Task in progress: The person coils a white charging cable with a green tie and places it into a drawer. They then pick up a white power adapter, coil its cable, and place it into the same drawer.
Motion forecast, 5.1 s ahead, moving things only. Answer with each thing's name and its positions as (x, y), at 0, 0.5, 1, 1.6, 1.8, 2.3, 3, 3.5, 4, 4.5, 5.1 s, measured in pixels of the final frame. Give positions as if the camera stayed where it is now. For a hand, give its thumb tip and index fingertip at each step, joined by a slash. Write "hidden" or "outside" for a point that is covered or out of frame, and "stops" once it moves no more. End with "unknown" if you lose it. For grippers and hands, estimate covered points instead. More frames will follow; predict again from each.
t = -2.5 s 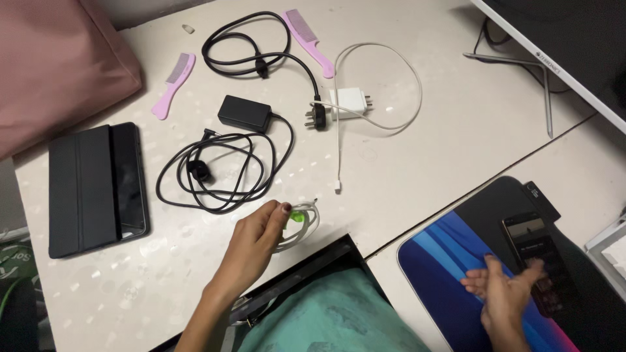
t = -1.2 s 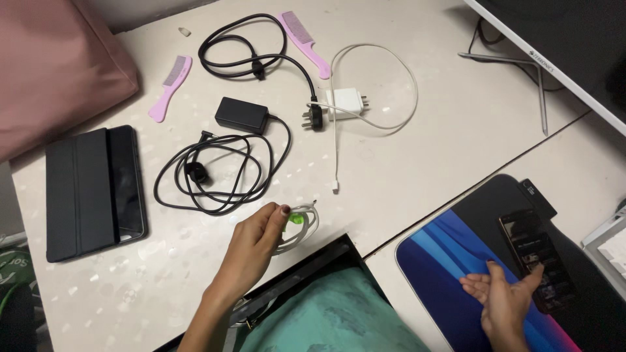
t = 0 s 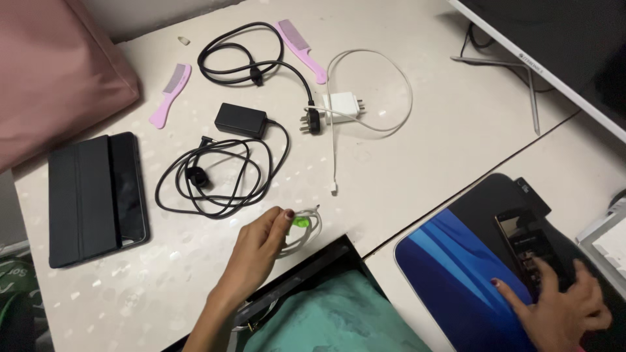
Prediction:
coiled white charging cable: (298, 233) (299, 234) (308, 243) (323, 259) (314, 253) (305, 239) (224, 251) (167, 300) (191, 261) (240, 217) (249, 206)
green cable tie: (301, 222) (300, 223) (310, 233) (313, 242) (300, 244) (348, 191) (304, 224) (158, 262) (189, 247) (229, 205) (247, 203)
left hand: (288, 211)/(283, 238) (288, 213)/(283, 240) (296, 225)/(302, 238) (303, 228)/(319, 246) (294, 224)/(312, 242) (283, 213)/(295, 237) (187, 238)/(204, 255) (122, 284)/(158, 285) (138, 226)/(170, 258) (179, 198)/(206, 224) (193, 185)/(209, 213)
right hand: (505, 289)/(546, 270) (504, 291)/(548, 285) (373, 251)/(388, 215) (318, 246)/(315, 224) (309, 244)/(303, 230) (362, 195)/(356, 191) (319, 225)/(315, 224) (152, 277)/(152, 266) (188, 215)/(193, 235) (261, 168)/(243, 184) (293, 167)/(263, 189)

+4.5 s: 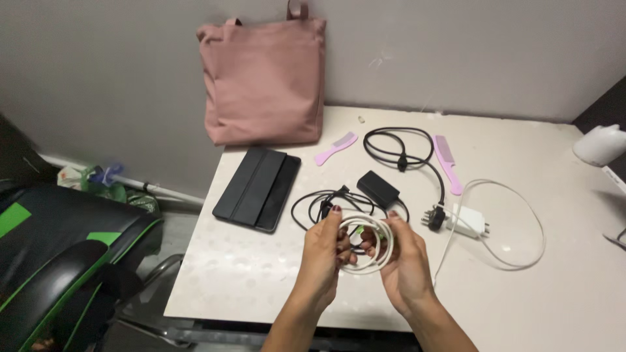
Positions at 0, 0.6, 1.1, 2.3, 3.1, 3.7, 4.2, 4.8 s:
coiled white charging cable: (364, 244) (373, 240) (397, 251) (377, 247) (359, 256) (366, 258) (381, 241) (390, 230)
green cable tie: (358, 232) (368, 239) (406, 254) hidden (361, 262) (385, 259) (387, 242) (406, 237)
left hand: (334, 208)/(341, 236) (346, 205)/(347, 229) (373, 226)/(389, 238) (354, 215)/(354, 232) (350, 212)/(358, 235) (346, 225)/(359, 249) (364, 207)/(366, 227) (367, 206)/(373, 217)
right hand: (396, 218)/(376, 222) (417, 230)/(384, 235) (431, 224)/(405, 227) (425, 229)/(394, 235) (374, 223)/(365, 240) (380, 222)/(371, 247) (405, 214)/(397, 235) (414, 208)/(412, 227)

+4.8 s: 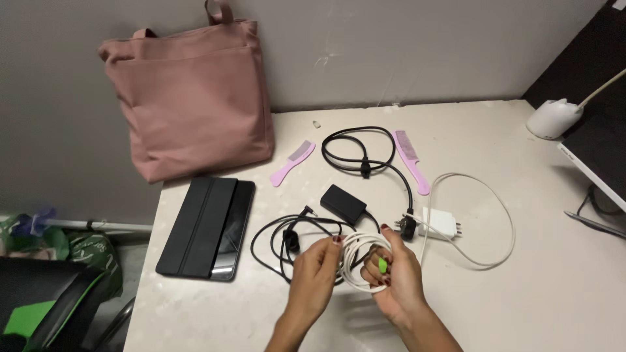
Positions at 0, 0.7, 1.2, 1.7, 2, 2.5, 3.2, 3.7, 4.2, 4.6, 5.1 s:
coiled white charging cable: (365, 261) (362, 240) (352, 221) (352, 225) (348, 230) (348, 276) (353, 334) (378, 311) (370, 291) (397, 284) (437, 296)
green cable tie: (382, 265) (374, 244) (354, 220) (357, 226) (379, 210) (374, 216) (361, 288) (386, 286) (370, 280) (393, 285) (423, 292)
left hand: (336, 240)/(345, 249) (358, 224)/(357, 233) (341, 199)/(347, 214) (340, 196)/(344, 215) (325, 200)/(323, 222) (336, 232)/(334, 264) (346, 291)/(349, 285) (370, 277)/(366, 277) (351, 258)/(351, 263) (379, 270)/(377, 274) (423, 309)/(418, 306)
right hand: (387, 230)/(387, 254) (378, 209)/(372, 229) (371, 191)/(358, 201) (374, 203)/(364, 210) (398, 201)/(379, 204) (389, 233)/(384, 218) (378, 290)/(382, 263) (407, 302)/(402, 289) (381, 296)/(379, 295) (387, 290)/(393, 279) (418, 295)/(421, 292)

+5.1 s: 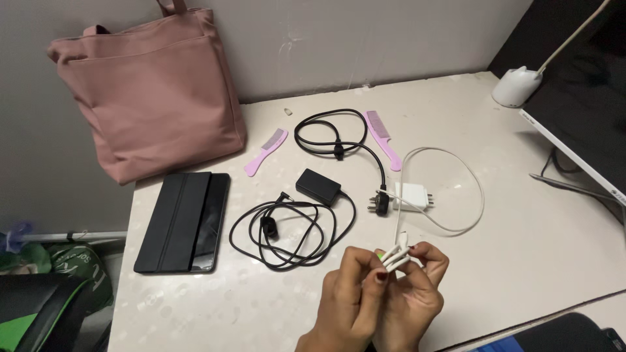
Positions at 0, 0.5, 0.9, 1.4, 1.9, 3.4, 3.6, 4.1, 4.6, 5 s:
coiled white charging cable: (394, 259) (407, 267) (408, 276) (386, 287) (381, 294) (339, 289) (335, 294) (336, 284) (337, 272) (332, 264)
green cable tie: (381, 257) (385, 259) (385, 264) (376, 272) (375, 275) (349, 280) (358, 286) (341, 278) (344, 260) (377, 271)
left hand: (378, 270)/(376, 270) (381, 275)/(379, 276) (380, 277)/(376, 279) (367, 278)/(365, 283) (370, 281)/(377, 276) (315, 282)/(320, 272) (309, 281)/(308, 266) (318, 270)/(321, 262) (318, 252)/(328, 274) (306, 244)/(317, 268)
right hand: (379, 262)/(383, 258) (390, 269)/(399, 279) (394, 281)/(438, 278) (380, 272)/(383, 269) (389, 285)/(380, 268) (354, 280)/(353, 275) (365, 283)/(359, 280) (348, 283)/(348, 284) (347, 259)/(345, 258) (382, 266)/(376, 260)

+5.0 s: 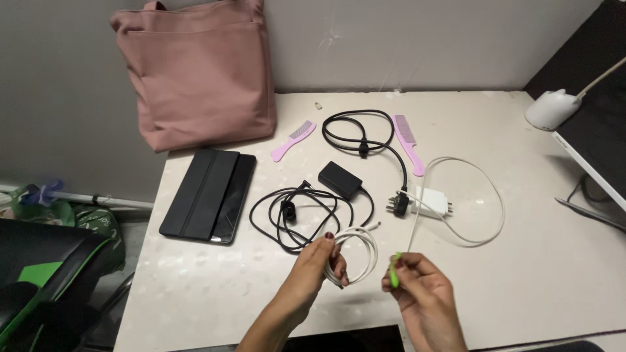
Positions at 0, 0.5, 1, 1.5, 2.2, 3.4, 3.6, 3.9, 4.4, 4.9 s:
coiled white charging cable: (351, 256) (384, 260) (385, 266) (384, 264) (394, 274) (360, 269) (360, 271) (354, 284) (348, 280) (355, 280)
green cable tie: (394, 271) (371, 252) (374, 262) (373, 270) (371, 271) (351, 273) stops
left hand: (328, 233)/(336, 258) (368, 268)/(370, 280) (368, 277)/(372, 293) (363, 271)/(357, 280) (376, 282)/(377, 266) (340, 256)/(341, 256) (339, 259)/(339, 259) (346, 265)/(345, 266) (349, 270)/(346, 269) (346, 272)/(345, 272)
right hand: (400, 266)/(394, 259) (378, 265)/(391, 261) (384, 278)/(409, 272) (382, 276)/(411, 269) (383, 281)/(411, 272) (358, 293)/(353, 280) (360, 286)/(357, 276) (362, 284)/(356, 281) (360, 283)/(353, 280) (362, 277)/(357, 274)

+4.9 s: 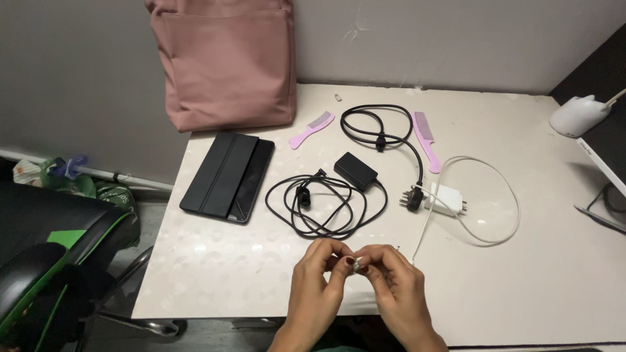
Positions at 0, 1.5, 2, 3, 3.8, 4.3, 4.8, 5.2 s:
coiled white charging cable: (358, 266) (361, 271) (363, 273) (353, 280) (353, 283) (352, 281) (351, 280) (354, 291)
green cable tie: (356, 263) hidden (360, 262) hidden (359, 258) (363, 256) (368, 251) (361, 251)
left hand: (350, 257)/(348, 257) (356, 258)/(357, 259) (356, 260)/(353, 261) (343, 260)/(344, 262) (346, 260)/(344, 250) (344, 283)/(335, 233) (349, 272)/(346, 247) (353, 266)/(351, 263)
right hand: (365, 264)/(361, 261) (368, 261)/(365, 255) (367, 260)/(360, 255) (353, 266)/(349, 263) (357, 264)/(354, 262) (367, 258)/(364, 252) (365, 258)/(361, 253) (359, 268)/(357, 255)

